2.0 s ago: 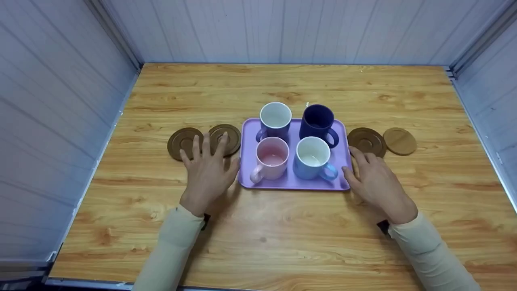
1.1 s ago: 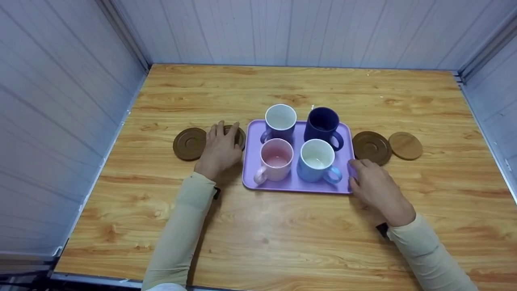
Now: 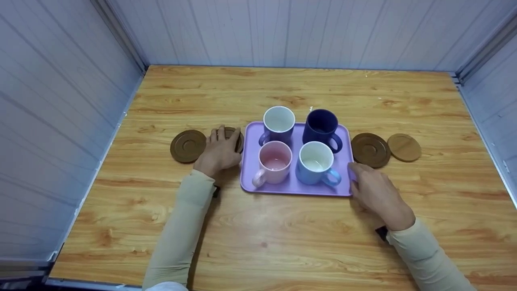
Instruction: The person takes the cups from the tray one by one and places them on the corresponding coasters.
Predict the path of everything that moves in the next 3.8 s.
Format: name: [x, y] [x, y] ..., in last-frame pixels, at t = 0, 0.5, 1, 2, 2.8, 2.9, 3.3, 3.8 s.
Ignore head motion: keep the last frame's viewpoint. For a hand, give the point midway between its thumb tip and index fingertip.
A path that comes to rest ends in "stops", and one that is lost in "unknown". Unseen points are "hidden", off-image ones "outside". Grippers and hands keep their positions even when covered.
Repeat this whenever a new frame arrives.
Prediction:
dark brown wooden coaster: [227, 141] [227, 132] [230, 122] [240, 108] [253, 104] [255, 104] [260, 104] [262, 104]
left hand: [235, 139] [233, 129] [237, 118] [247, 105] [262, 102] [264, 102] [267, 104] [269, 103]

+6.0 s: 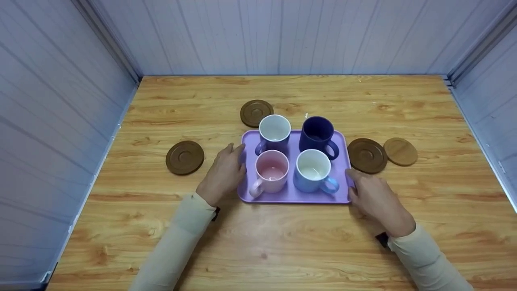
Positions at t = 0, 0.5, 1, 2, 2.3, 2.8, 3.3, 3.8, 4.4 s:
left hand: [241, 152] [245, 159] stops
right hand: [347, 178] [346, 177] [346, 178] [346, 178] [346, 177] [353, 164] [360, 155] [354, 154] [354, 153]

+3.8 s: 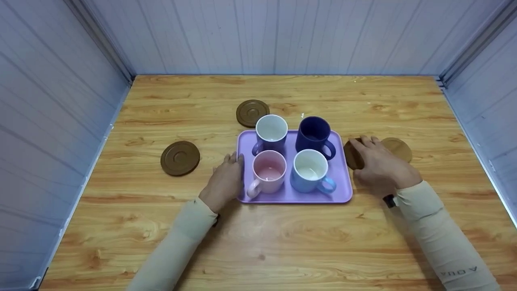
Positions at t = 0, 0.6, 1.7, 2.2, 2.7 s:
dark brown wooden coaster: [363, 154] [363, 153] [357, 132] [356, 121] [349, 114]
right hand: [350, 154] [350, 152] [346, 130] [344, 118] [340, 111]

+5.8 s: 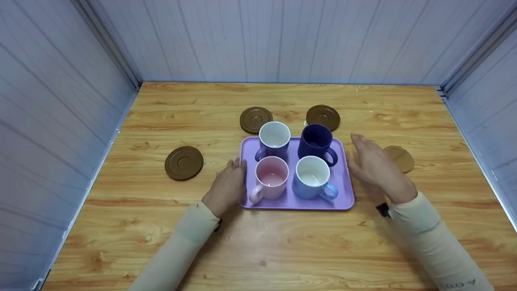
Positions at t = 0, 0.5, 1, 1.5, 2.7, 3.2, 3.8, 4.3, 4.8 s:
dark brown wooden coaster: [184, 163] [184, 163] [184, 163] [184, 163] [184, 163] [183, 162] [186, 159] [201, 149] [207, 138]
left hand: [245, 168] [243, 167] [243, 167] [243, 167] [203, 148] [197, 153] [197, 152] [208, 143] [214, 132]
right hand: [349, 144] [339, 162] stops

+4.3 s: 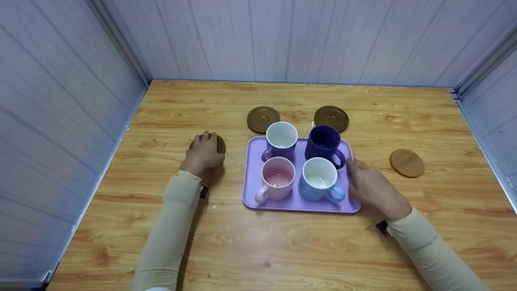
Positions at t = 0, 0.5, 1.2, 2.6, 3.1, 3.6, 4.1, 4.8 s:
dark brown wooden coaster: [208, 148] [214, 136] [219, 124] [219, 120] stops
left hand: [215, 141] [221, 131] [226, 119] [226, 109] [231, 129] [247, 153] [247, 160] [250, 162]

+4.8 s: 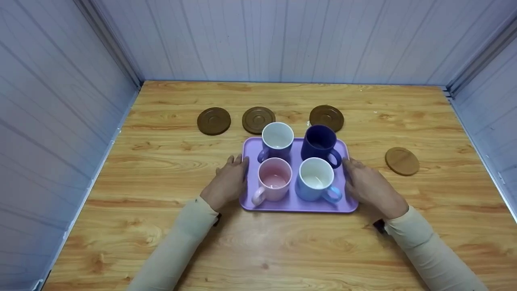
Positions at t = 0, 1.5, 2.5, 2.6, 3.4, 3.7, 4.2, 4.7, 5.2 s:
light bamboo coaster: [402, 161] hidden [402, 160] [401, 159] [392, 147] [387, 138] [382, 128] [380, 123] [379, 122]
right hand: [342, 165] [373, 145] [388, 152] [388, 153] [379, 140] [374, 131] [370, 121] [369, 116] [370, 114]

